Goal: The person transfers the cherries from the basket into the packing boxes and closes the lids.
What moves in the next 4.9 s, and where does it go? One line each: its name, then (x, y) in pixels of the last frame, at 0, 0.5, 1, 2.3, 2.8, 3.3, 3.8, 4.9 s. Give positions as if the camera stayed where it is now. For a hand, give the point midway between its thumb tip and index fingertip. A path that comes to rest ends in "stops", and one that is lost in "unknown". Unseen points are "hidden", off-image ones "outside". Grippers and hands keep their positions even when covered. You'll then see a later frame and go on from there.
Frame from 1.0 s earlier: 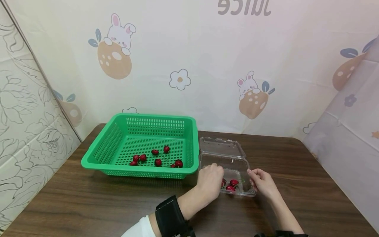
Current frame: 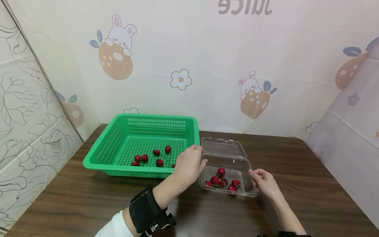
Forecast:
bunch of three red cherries: (139, 160) (139, 160) hidden (142, 160) (141, 160) (139, 161) (140, 158) (147, 151)
left hand: (211, 158) (192, 152) (174, 150) (144, 159) (139, 160) (139, 159) (144, 152) (151, 142)

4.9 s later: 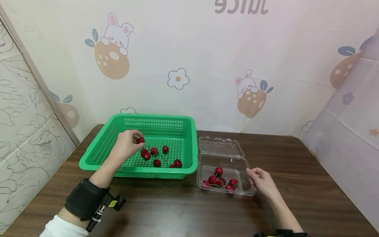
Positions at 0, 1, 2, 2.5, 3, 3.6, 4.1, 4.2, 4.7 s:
bunch of three red cherries: (144, 150) (162, 149) (189, 156) (203, 160) (215, 167) (224, 174) (225, 173) (225, 172) (225, 170)
left hand: (148, 141) (167, 141) (194, 148) (208, 152) (222, 160) (231, 167) (232, 166) stops

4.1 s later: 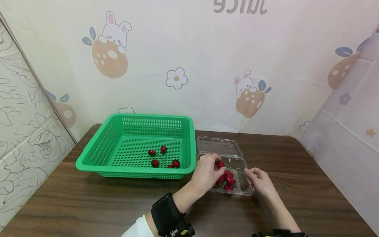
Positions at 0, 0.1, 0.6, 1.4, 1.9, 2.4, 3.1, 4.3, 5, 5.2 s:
bunch of three red cherries: (223, 173) (224, 173) (224, 170) (226, 171) (229, 178) stops
left hand: (230, 166) (230, 165) (230, 163) (231, 167) (230, 170) (231, 173) (232, 169) (212, 151) (186, 151) (183, 155)

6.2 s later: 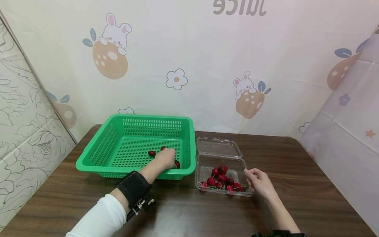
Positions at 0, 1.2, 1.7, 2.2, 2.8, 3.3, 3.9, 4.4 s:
pair of red cherries: (177, 165) (176, 164) (177, 163) (176, 160) (176, 151) (181, 146) (190, 146) (199, 151)
left hand: (180, 166) (178, 165) (179, 164) (180, 160) (179, 154) (187, 147) (197, 149) (208, 153)

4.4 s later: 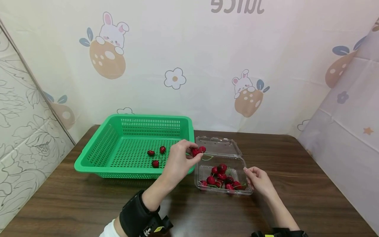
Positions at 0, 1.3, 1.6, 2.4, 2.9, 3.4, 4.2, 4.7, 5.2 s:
pair of red cherries: (198, 151) (212, 165) (213, 167) (215, 171) hidden hidden hidden hidden hidden
left hand: (207, 153) (221, 168) (221, 171) (219, 175) (217, 177) (216, 176) (218, 179) (220, 180) (221, 169)

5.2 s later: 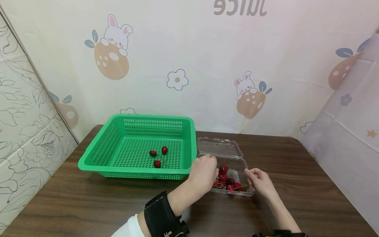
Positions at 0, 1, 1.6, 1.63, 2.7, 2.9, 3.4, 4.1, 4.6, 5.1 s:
left hand: (222, 170) (198, 148) (179, 150) (178, 151) (169, 163) stops

